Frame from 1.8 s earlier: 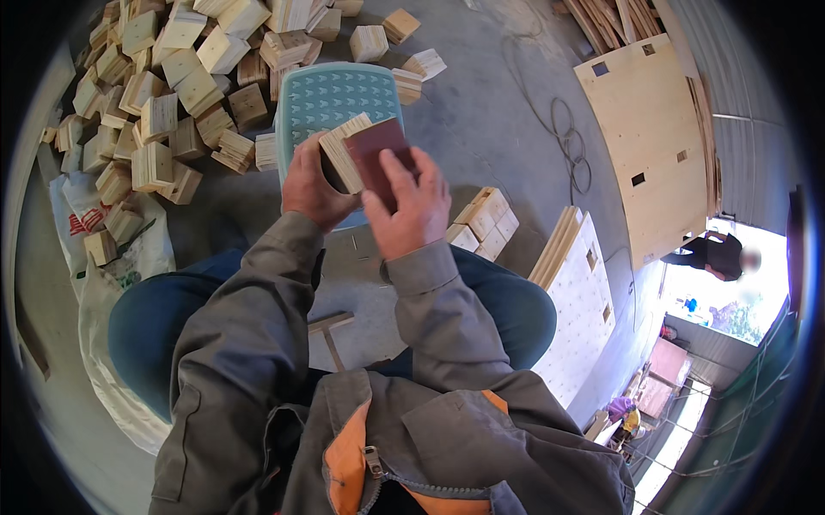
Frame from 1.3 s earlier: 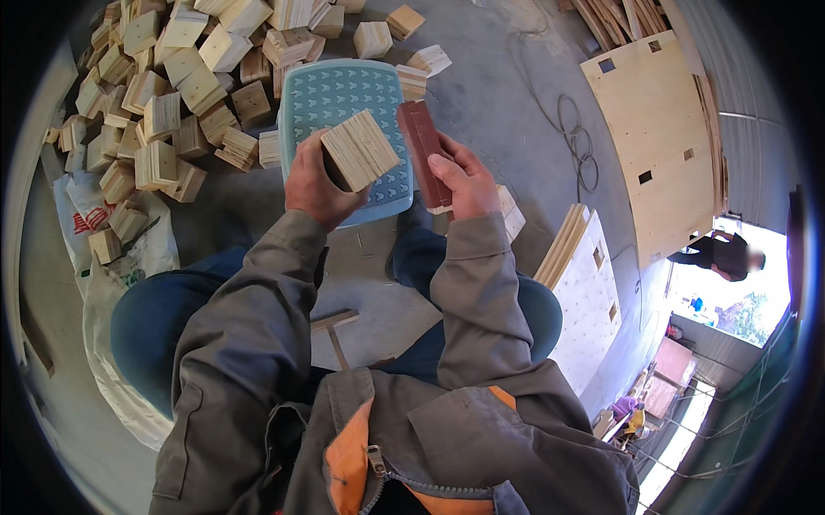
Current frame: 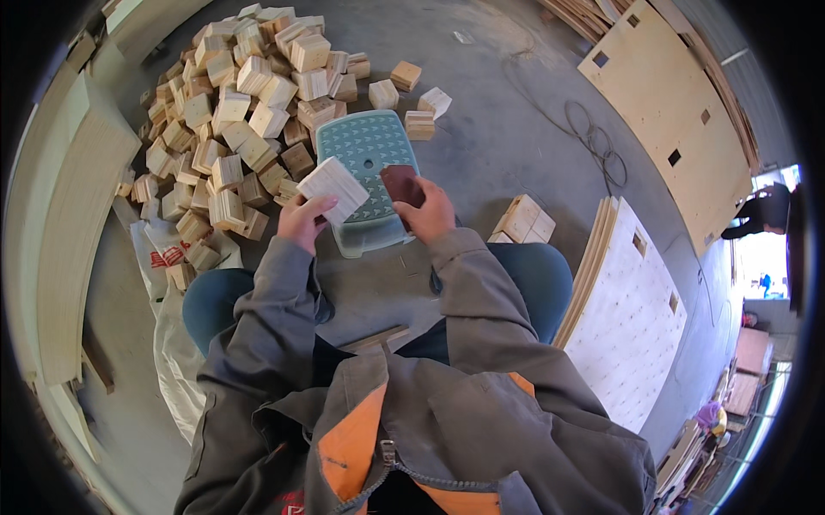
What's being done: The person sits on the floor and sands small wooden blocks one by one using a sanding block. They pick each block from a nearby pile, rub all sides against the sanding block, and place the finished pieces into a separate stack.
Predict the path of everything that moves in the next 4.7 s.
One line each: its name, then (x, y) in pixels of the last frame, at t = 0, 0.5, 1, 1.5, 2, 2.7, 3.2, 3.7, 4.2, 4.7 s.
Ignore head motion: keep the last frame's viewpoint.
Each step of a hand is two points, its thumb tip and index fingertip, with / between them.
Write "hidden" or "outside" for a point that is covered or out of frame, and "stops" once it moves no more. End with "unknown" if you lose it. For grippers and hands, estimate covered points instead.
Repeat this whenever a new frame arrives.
dark red sanding block: (401, 188) (380, 179) (383, 185) stops
pale plywood block: (333, 191) (333, 237) (367, 239) (429, 224) (571, 219) (547, 219) stops
left hand: (329, 199)/(326, 189) (318, 245)/(322, 219) (328, 225)/(359, 212) (325, 220)/(366, 219) (342, 239)/(351, 237) (373, 258)/(370, 250) (379, 267)/(374, 255) (396, 277)/(385, 254) (379, 260)/(365, 231) (322, 219)/(296, 208)
right hand: (395, 206)/(414, 179) (367, 206)/(388, 171) (377, 277)/(387, 195) (427, 258)/(445, 181) (561, 221)/(576, 235) (537, 224)/(559, 238) (534, 223)/(558, 237) (543, 255)/(560, 259) (526, 175)/(541, 148) (398, 203)/(401, 154)

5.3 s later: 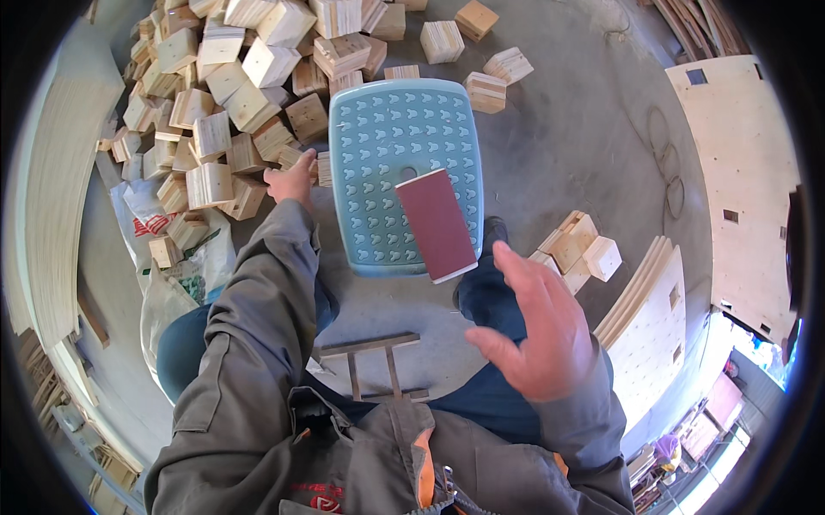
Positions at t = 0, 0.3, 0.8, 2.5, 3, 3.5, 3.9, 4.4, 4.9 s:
dark red sanding block: (437, 225) (437, 225) (437, 225) (431, 205) (470, 214) (424, 261) (419, 125) (429, 290) (426, 134)
plywood block with darker layers: (293, 158) (285, 165) (274, 176) (369, 202) (380, 212) (391, 217) (400, 227) (400, 217) (401, 224)
left hand: (316, 152)/(271, 170) (300, 157)/(263, 172) (272, 169)/(241, 177) (381, 234)/(339, 159) (393, 242)/(356, 173) (408, 246)/(374, 180) (413, 252)/(377, 184) stops
right hand: (481, 336)/(505, 246) (482, 347)/(506, 252) (475, 334)/(507, 255) (428, 255)/(461, 184) (445, 256)/(498, 194) (418, 296)/(426, 254) (420, 165)/(437, 109) (428, 316)/(436, 278) (429, 176)/(447, 119)

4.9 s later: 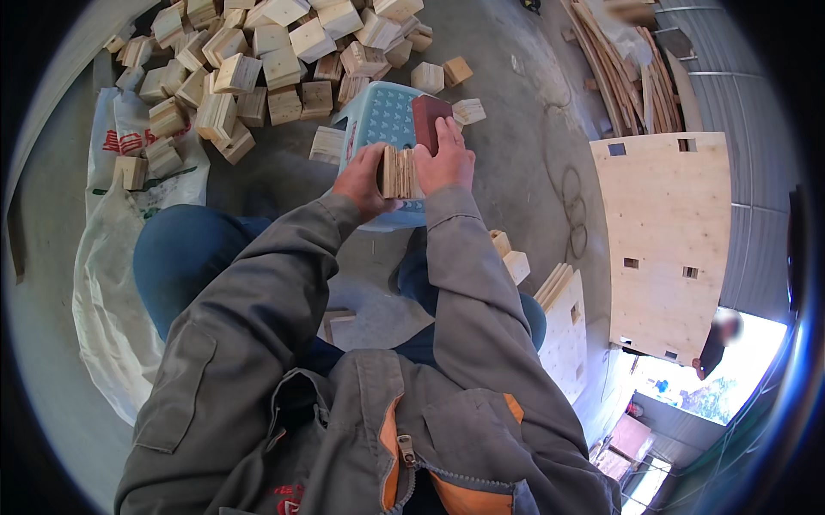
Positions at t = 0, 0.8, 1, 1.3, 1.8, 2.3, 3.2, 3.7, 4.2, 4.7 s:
dark red sanding block: (431, 124) (438, 165) (435, 134) (437, 201) (429, 156) (421, 195) (413, 187) (408, 136) (413, 198) (421, 142)
plywood block with darker layers: (402, 173) (405, 173) (405, 173) (404, 173) (398, 171) (401, 166) (403, 153) (390, 175) (412, 157) (396, 172)
left hand: (396, 203)/(388, 147) (397, 203)/(391, 148) (396, 203)/(389, 148) (396, 203)/(389, 148) (399, 201)/(388, 147) (401, 197)/(391, 145) (401, 187)/(391, 146) (402, 192)/(389, 147) (402, 187)/(393, 146) (404, 195)/(393, 146)
right hand: (420, 152)/(442, 121) (441, 179)/(445, 155) (435, 150)/(438, 129) (434, 217)/(446, 189) (417, 187)/(435, 148) (406, 227)/(426, 187) (401, 223)/(421, 182) (398, 169)/(413, 131) (399, 235)/(416, 194) (410, 175)/(427, 138)

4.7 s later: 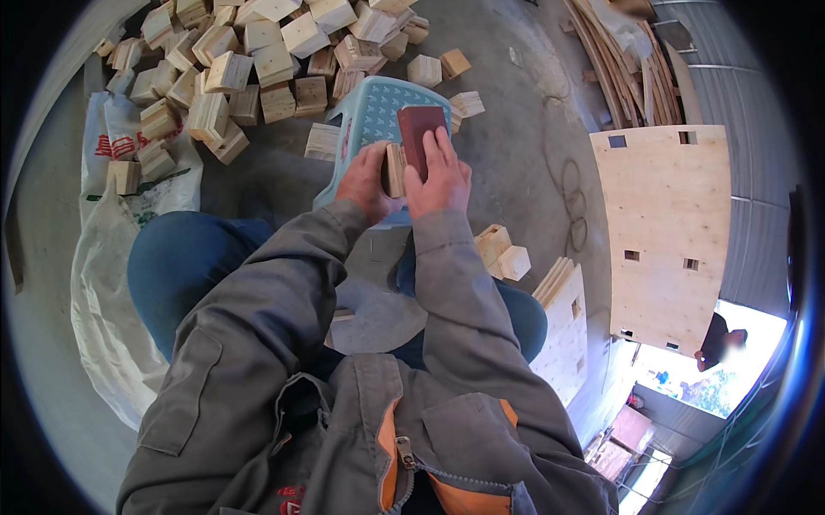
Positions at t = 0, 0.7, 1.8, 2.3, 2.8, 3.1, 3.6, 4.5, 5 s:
dark red sanding block: (421, 139) (414, 212) (423, 189) (424, 156) (410, 182) (420, 125) (550, 212) (544, 211) (539, 212)
plywood block with darker layers: (396, 170) (413, 161) (403, 161) (396, 169) (394, 157) (391, 169) (400, 168) (419, 195) (413, 181)
left hand: (405, 194)/(392, 144) (404, 188)/(393, 142) (403, 194)/(391, 144) (401, 193)/(389, 142) (402, 185)/(389, 142) (399, 195)/(385, 145) (383, 194)/(374, 138) (389, 210)/(420, 148) (401, 200)/(390, 149)
right hand: (411, 173)/(427, 135) (400, 251)/(418, 211) (410, 227)/(429, 187) (413, 193)/(432, 154) (399, 221)/(413, 180) (415, 162)/(432, 128) (534, 227)/(555, 211) (537, 228)/(554, 210) (532, 229)/(548, 209)

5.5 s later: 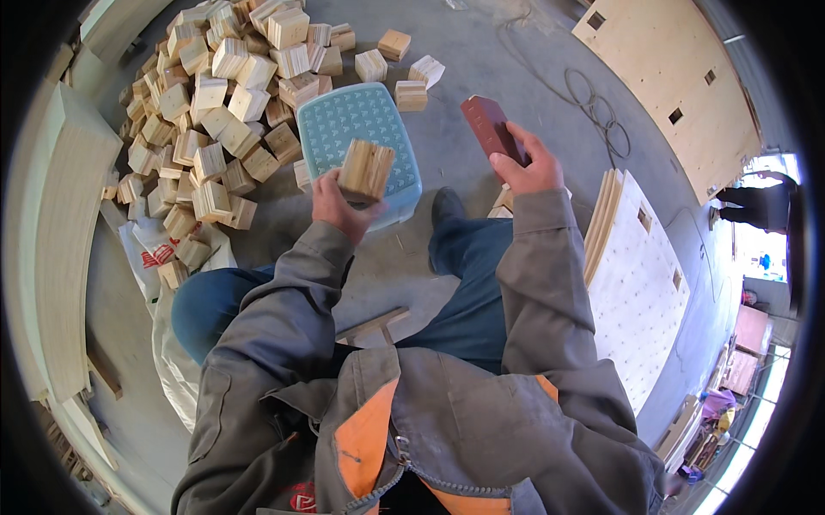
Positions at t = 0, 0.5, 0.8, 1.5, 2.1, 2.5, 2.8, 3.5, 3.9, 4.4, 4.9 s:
dark red sanding block: (494, 134) (498, 140) (498, 142) (491, 141) (490, 141) (492, 144) (494, 146) (451, 153) (401, 185) (394, 139) (392, 147)
plywood block with darker layers: (365, 171) (387, 181) (381, 171) (374, 159) (374, 164) (383, 162) (383, 162) (366, 161) stops
left hand: (382, 206)/(340, 167) (378, 217)/(356, 148) (381, 207)/(356, 149) (382, 183)/(377, 166) (370, 151)/(363, 149) (386, 178)/(380, 172) (355, 159)/(346, 125) (376, 199)/(338, 139) (380, 192)/(350, 143) stops
right hand: (496, 157)/(511, 124) (499, 162)/(511, 131) (498, 164)/(510, 133) (494, 165)/(505, 132) (495, 166)/(505, 132) (496, 169)/(506, 134) (498, 170)/(507, 135) (454, 191)/(461, 146) (400, 225)/(394, 188) (393, 174)/(391, 137) (392, 178)/(389, 143)

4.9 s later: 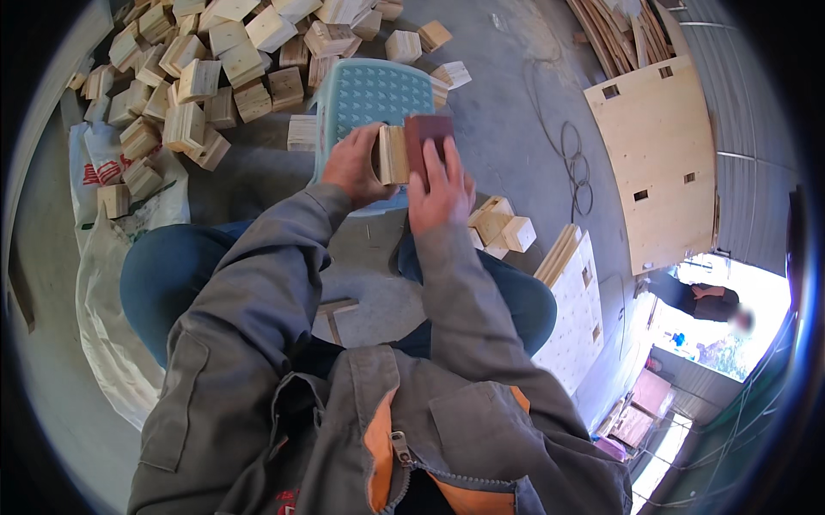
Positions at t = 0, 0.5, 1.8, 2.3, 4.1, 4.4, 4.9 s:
dark red sanding block: (429, 148) (425, 171) (409, 193) (443, 109) (423, 94) (419, 173) (414, 103)
right hand: (415, 178)/(429, 143) (410, 205)/(425, 168) (397, 232)/(406, 196) (428, 139)/(442, 106) (417, 124)/(428, 92) (406, 211)/(418, 173) (407, 136)/(415, 102)

